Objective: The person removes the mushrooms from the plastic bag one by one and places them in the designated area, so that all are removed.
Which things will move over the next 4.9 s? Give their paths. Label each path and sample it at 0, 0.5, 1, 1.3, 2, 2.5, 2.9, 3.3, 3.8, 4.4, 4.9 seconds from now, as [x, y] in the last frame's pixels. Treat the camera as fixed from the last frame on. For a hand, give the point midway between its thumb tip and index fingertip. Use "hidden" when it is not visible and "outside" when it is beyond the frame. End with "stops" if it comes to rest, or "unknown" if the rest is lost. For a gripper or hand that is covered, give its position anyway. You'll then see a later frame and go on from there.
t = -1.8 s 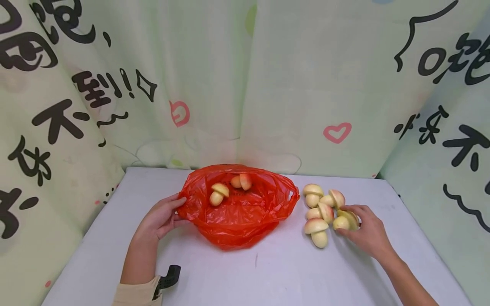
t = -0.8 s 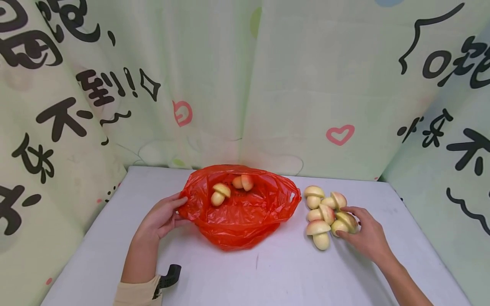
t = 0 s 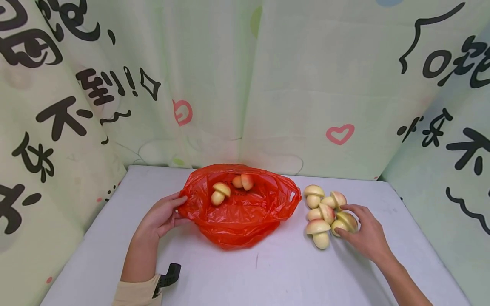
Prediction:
right hand: [343, 218] [342, 214] [330, 206] [314, 202] [278, 192] [260, 189] [245, 188] [234, 190] [225, 191] [221, 193] [221, 195]

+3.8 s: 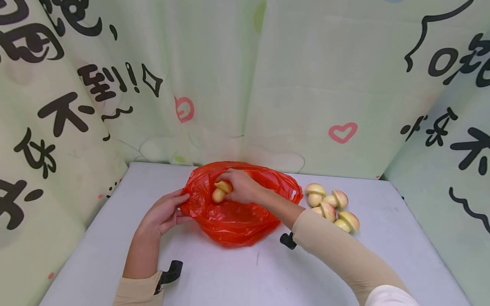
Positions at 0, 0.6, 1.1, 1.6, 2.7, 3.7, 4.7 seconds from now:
toy mushroom: [222, 190] [220, 193] [219, 193] [220, 194] [233, 199] [267, 201] [303, 217]
right hand: [226, 189] [223, 191] [222, 193] [223, 194] [234, 201] [267, 203] [302, 219]

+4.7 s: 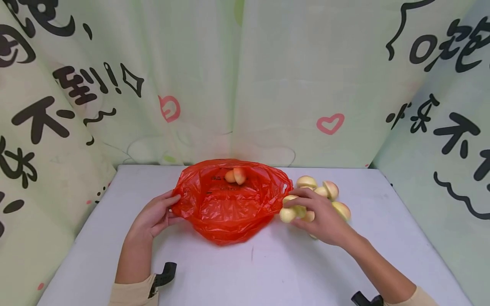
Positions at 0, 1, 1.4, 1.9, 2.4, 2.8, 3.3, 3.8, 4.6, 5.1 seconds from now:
toy mushroom: [293, 211] [334, 224] [344, 230] [342, 232] [337, 233] stops
right hand: [293, 213] [332, 228] [341, 233] [340, 233] [335, 234] [332, 234] [330, 234] [330, 233] [327, 226] [315, 219]

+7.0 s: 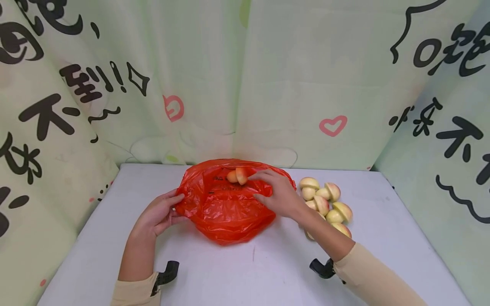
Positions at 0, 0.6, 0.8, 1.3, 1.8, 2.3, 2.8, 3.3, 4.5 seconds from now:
toy mushroom: [238, 176] [238, 176] [238, 177] [235, 176] [235, 176] [234, 178] [234, 179] [232, 185] [244, 191]
right hand: [257, 187] [243, 179] [239, 179] [238, 175] [240, 177] [239, 177] [239, 179] [237, 185] [248, 192]

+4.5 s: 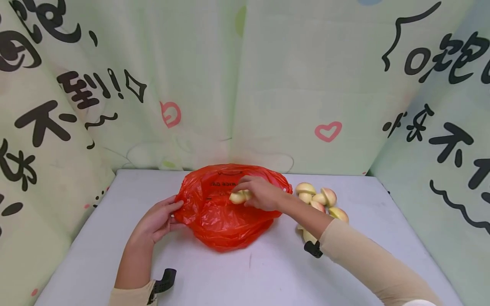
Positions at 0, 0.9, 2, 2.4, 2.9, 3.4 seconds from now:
toy mushroom: [240, 196] [256, 203] [286, 228] [288, 240] [290, 241] hidden
right hand: [245, 197] [260, 204] [288, 229] [291, 240] [295, 242] unknown

